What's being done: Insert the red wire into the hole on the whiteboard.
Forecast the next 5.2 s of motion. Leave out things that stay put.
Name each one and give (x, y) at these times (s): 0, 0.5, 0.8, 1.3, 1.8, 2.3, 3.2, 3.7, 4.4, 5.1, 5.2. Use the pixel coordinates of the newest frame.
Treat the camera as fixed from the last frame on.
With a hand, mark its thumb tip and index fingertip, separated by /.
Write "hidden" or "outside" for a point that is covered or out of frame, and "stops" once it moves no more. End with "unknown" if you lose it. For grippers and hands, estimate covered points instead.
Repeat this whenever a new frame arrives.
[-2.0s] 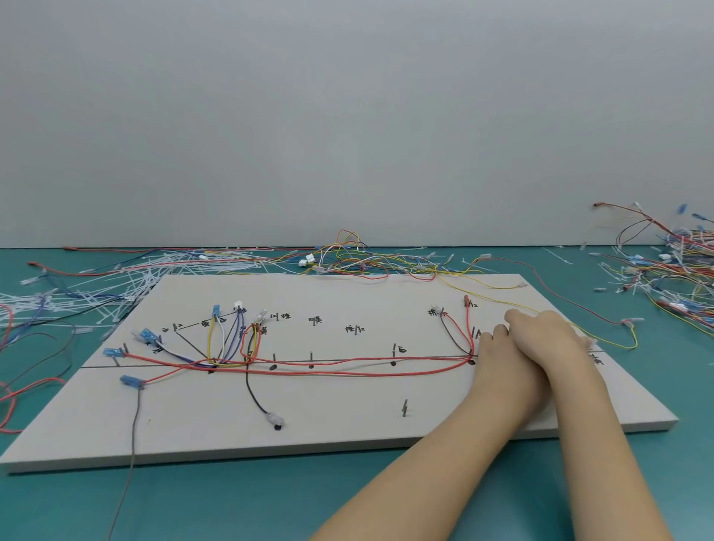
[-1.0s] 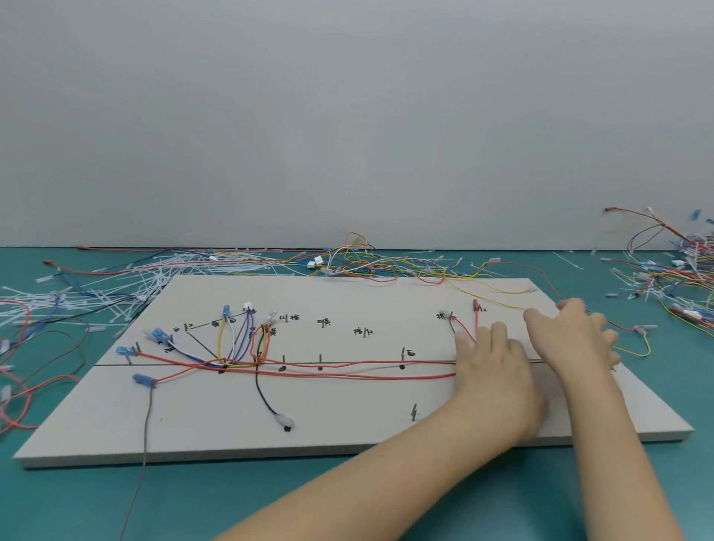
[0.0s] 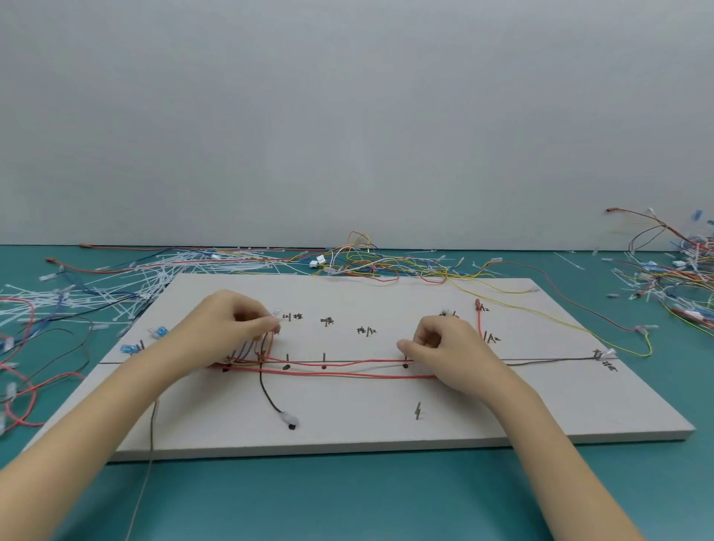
white wiring board with pegs: (354, 356) (355, 356) (355, 356) (355, 357) (364, 357) (409, 362) (430, 360) stops
left hand: (283, 318)/(279, 334) (274, 359)/(267, 356) (261, 358)/(261, 358) (262, 357)/(260, 361) (273, 358)/(270, 363) (318, 364)/(315, 367) (319, 330)/(321, 342) (284, 322)/(289, 331) stops
right hand: (401, 337)/(419, 354) (400, 345)/(415, 357) (400, 339)/(415, 353) (401, 338)/(417, 351) (410, 341)/(425, 354) (452, 348)/(476, 355) (447, 334)/(447, 340) (433, 336)/(440, 345) (428, 338)/(435, 352) (427, 320)/(434, 345) (421, 313)/(428, 335)

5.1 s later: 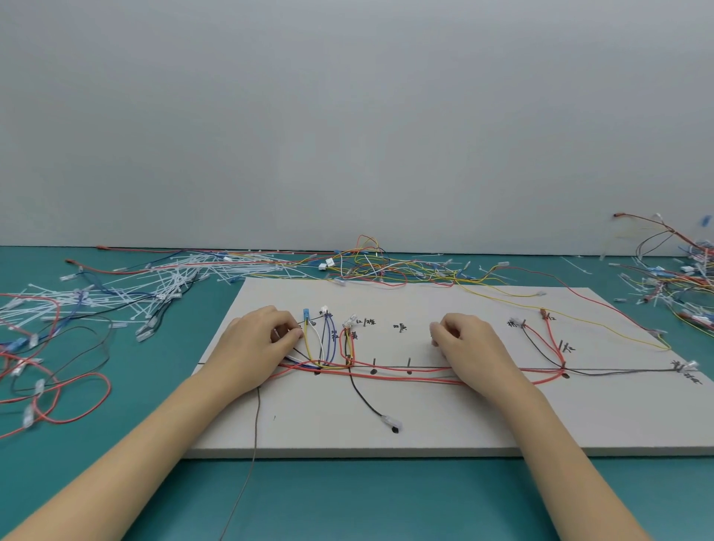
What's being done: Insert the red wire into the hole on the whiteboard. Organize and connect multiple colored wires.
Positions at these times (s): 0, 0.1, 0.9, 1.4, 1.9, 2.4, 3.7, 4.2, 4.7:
left hand: (298, 327)/(301, 334) (298, 327)/(301, 334) (298, 326)/(301, 333) (294, 319)/(300, 326) (322, 281)/(322, 282) (337, 285)/(330, 297) (366, 256)/(370, 262) (367, 283)/(375, 258) (367, 275)/(381, 269)
right hand: (435, 322)/(442, 346) (429, 315)/(436, 336) (377, 288)/(375, 283) (378, 284)/(374, 284) (369, 315)/(360, 314) (373, 290)/(369, 291) (359, 266)/(352, 258) (368, 262)/(371, 264) (333, 232)/(327, 235)

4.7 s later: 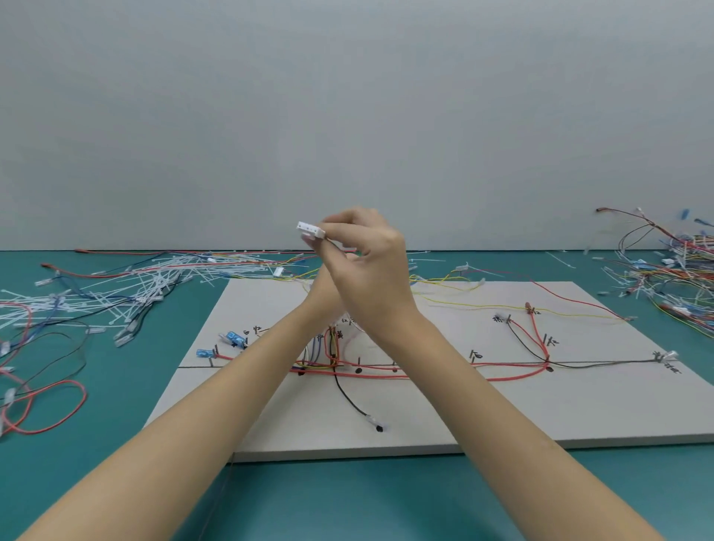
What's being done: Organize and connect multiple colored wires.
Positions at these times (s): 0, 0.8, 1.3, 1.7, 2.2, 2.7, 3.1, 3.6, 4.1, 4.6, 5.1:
multicolored wire bundle with white connector: (351, 273) (358, 286) (367, 276) (377, 268) (383, 265) (386, 270) (385, 271) (398, 284) (400, 272) (400, 276) (395, 272)
left hand: (352, 273)/(365, 267) (320, 276)/(341, 229) (329, 281)/(354, 228) (321, 278)/(337, 230) (284, 249)/(297, 251) (358, 273)/(344, 226) (322, 246)/(327, 237) (384, 271)/(382, 267) (373, 260)/(368, 257) (366, 252)/(361, 253) (368, 270)/(366, 242)
right hand: (312, 230)/(306, 233) (366, 269)/(378, 276) (374, 282)/(374, 294) (422, 246)/(415, 252) (470, 246)/(461, 246) (425, 259)/(405, 257) (445, 263)/(428, 262) (415, 266)/(398, 271) (459, 245)/(436, 236) (420, 261)/(420, 270) (409, 264)/(394, 270)

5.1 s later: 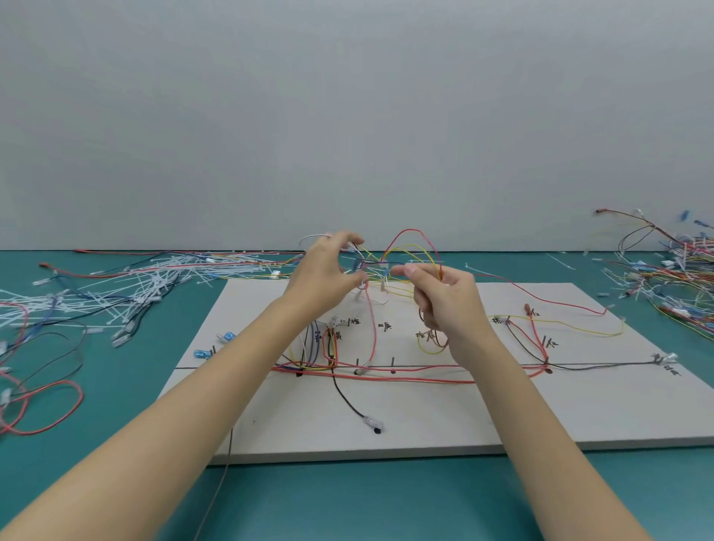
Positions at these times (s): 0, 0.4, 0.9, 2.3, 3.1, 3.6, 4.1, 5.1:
multicolored wire bundle with white connector: (394, 273) (399, 273) (404, 270) (400, 281) (401, 284) (400, 286) (397, 285) (414, 290)
left hand: (367, 271)/(364, 243) (365, 274)/(366, 247) (333, 271)/(355, 244) (376, 274)/(373, 246) (382, 292)/(387, 270) (372, 272)/(376, 267) (343, 262)/(350, 262) (383, 270)/(380, 269)
right hand: (408, 265)/(392, 271) (429, 258)/(411, 260) (467, 252)/(450, 246) (421, 282)/(399, 284) (414, 286)/(405, 292) (420, 286)/(429, 294) (439, 268)/(431, 278) (471, 299)/(452, 314)

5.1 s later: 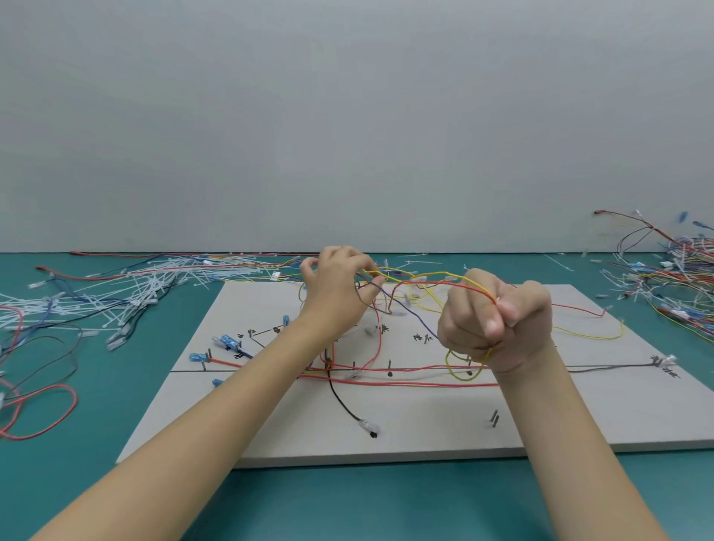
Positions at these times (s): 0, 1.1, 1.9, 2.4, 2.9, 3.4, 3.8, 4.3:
multicolored wire bundle with white connector: (411, 292) (375, 287) (409, 278) (412, 271) (410, 265) (424, 272) (432, 257) (432, 260)
left hand: (379, 272)/(377, 271) (364, 221)/(358, 243) (360, 250)/(338, 254) (324, 250)/(314, 219) (329, 235)/(341, 243) (289, 254)/(280, 246) (301, 271)/(286, 258) (298, 263)/(306, 288)
right hand: (466, 302)/(446, 317) (344, 310)/(357, 307) (440, 244)/(426, 249) (463, 232)/(444, 231) (463, 237)/(448, 233) (500, 245)/(493, 248) (500, 233)/(492, 227) (490, 238)/(483, 230)

